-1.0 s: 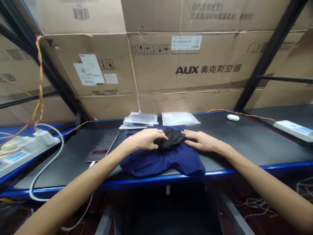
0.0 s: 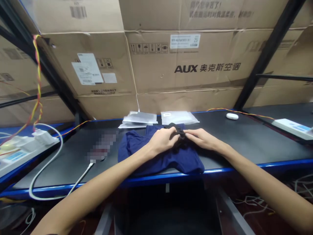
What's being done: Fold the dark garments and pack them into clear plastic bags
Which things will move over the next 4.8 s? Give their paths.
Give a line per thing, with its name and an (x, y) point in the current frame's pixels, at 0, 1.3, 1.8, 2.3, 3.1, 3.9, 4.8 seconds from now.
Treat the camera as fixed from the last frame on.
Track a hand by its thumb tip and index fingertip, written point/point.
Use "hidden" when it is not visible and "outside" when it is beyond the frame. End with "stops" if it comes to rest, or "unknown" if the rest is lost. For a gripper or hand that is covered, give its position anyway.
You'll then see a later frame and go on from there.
black garment: (177, 136) (170, 141) (162, 140) (157, 141) (159, 141) (157, 150) (160, 150)
left hand: (179, 136)/(177, 136) (163, 145)/(165, 138) (141, 125)/(143, 121) (125, 140)/(127, 141) (139, 136)/(137, 136) (123, 160)/(130, 164) (156, 130)/(153, 129)
right hand: (185, 135)/(178, 134) (185, 145)/(176, 139) (186, 145)/(177, 139) (187, 144)/(178, 139) (185, 140)/(184, 139) (196, 164)/(189, 163) (184, 135)/(180, 136)

